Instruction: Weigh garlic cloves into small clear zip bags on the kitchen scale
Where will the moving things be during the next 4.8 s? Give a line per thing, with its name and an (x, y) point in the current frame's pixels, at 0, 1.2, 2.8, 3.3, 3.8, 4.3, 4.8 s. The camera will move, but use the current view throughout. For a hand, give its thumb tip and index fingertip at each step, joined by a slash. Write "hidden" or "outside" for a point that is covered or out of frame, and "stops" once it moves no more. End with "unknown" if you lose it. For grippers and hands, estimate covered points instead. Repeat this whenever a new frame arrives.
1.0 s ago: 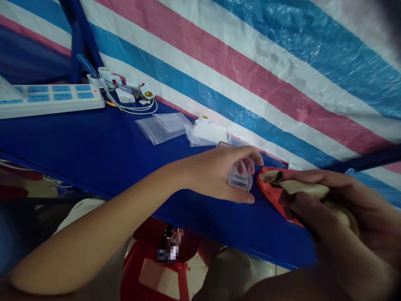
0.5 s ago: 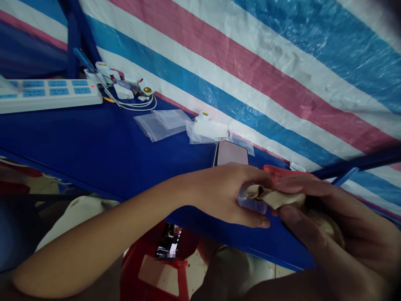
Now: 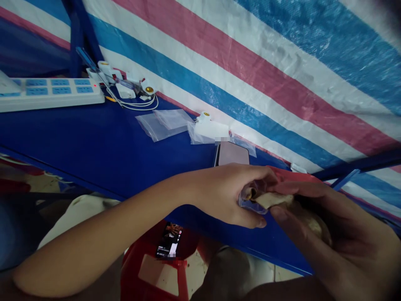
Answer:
clear zip bag for garlic: (252, 197) (223, 185) (248, 171) (247, 168) stops
handful of garlic cloves: (285, 205) (291, 181) (316, 178) (279, 181) (285, 176) (284, 174) (274, 172)
left hand: (270, 229)/(286, 200) (251, 183)/(264, 160) (250, 198)/(282, 173) (208, 153)/(183, 164) (209, 159)/(203, 177) (211, 165)/(193, 180) (226, 178)/(230, 175)
right hand: (273, 210)/(278, 191) (269, 175)/(273, 170) (309, 174)/(312, 172) (279, 179)/(280, 177) (284, 174)/(288, 172) (283, 174)/(289, 172) (272, 172)/(271, 171)

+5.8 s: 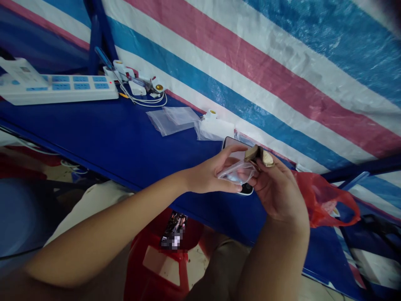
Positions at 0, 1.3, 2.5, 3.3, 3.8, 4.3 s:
clear zip bag for garlic: (237, 170) (238, 185) (213, 204) (250, 175) (248, 164) (260, 156)
handful of garlic cloves: (261, 156) (252, 179) (219, 196) (250, 178) (244, 167) (258, 156)
left hand: (243, 192)/(254, 151) (242, 200)/(263, 160) (224, 187)/(260, 164) (232, 177)/(236, 159) (234, 158)/(231, 153) (243, 149)/(239, 143)
right hand: (259, 157)/(253, 154) (244, 182)/(248, 176) (235, 191)/(230, 179) (278, 163)/(271, 173) (278, 159)/(268, 170) (290, 158)/(283, 164)

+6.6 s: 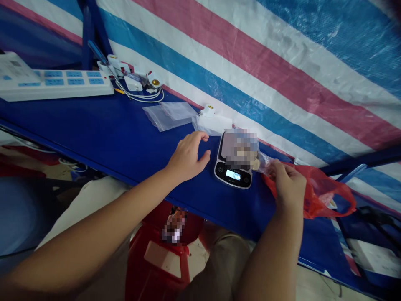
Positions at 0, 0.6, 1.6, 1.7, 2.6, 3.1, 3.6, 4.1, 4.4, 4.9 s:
clear zip bag for garlic: (247, 156) (243, 154) (230, 158) (229, 157) (229, 160) (247, 149) (246, 154) stops
handful of garlic cloves: (246, 157) (241, 153) (228, 156) (226, 155) (225, 159) (243, 145) (245, 154) stops
left hand: (207, 151)/(209, 141) (207, 152)/(209, 140) (218, 157)/(216, 145) (217, 154)/(214, 141) (216, 148)/(213, 139) (232, 141)/(231, 136) (202, 145)/(202, 143) (207, 149)/(205, 141) (210, 149)/(190, 154) (210, 159)/(196, 167)
right hand: (274, 160)/(270, 165) (268, 152)/(265, 157) unknown

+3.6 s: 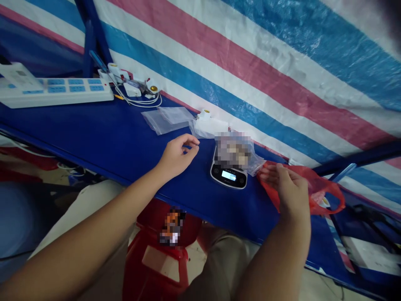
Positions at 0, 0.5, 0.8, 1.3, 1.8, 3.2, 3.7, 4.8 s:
clear zip bag for garlic: (239, 155) (239, 155) (239, 155) (239, 155) (253, 134) hidden (205, 123) (255, 142)
handful of garlic cloves: (238, 155) (238, 155) (238, 155) (238, 155) (250, 133) hidden (205, 124) (254, 141)
empty clear zip bag: hidden hidden hidden hidden hidden hidden (209, 156) (179, 173)
left hand: (198, 147)/(198, 145) (202, 151)/(200, 143) (204, 151)/(186, 156) (205, 160)/(191, 168) (200, 167)/(196, 173) (202, 164)/(202, 167) (202, 156)/(210, 146) (196, 165)/(223, 155)
right hand: (275, 163)/(268, 168) (280, 165)/(292, 182) (284, 163)/(296, 184) (274, 158)/(270, 167) (277, 122)/(278, 119) unknown

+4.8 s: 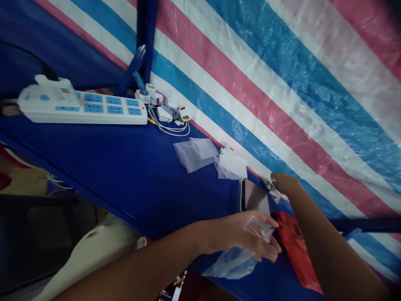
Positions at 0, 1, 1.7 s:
clear zip bag for garlic: (272, 187) (197, 119) (197, 119)
handful of garlic cloves: (271, 186) (196, 122) (196, 122)
empty clear zip bag: (241, 253) (226, 240) (262, 258)
left hand: (287, 271)/(282, 232) (268, 251)/(266, 226) (298, 242)/(290, 226)

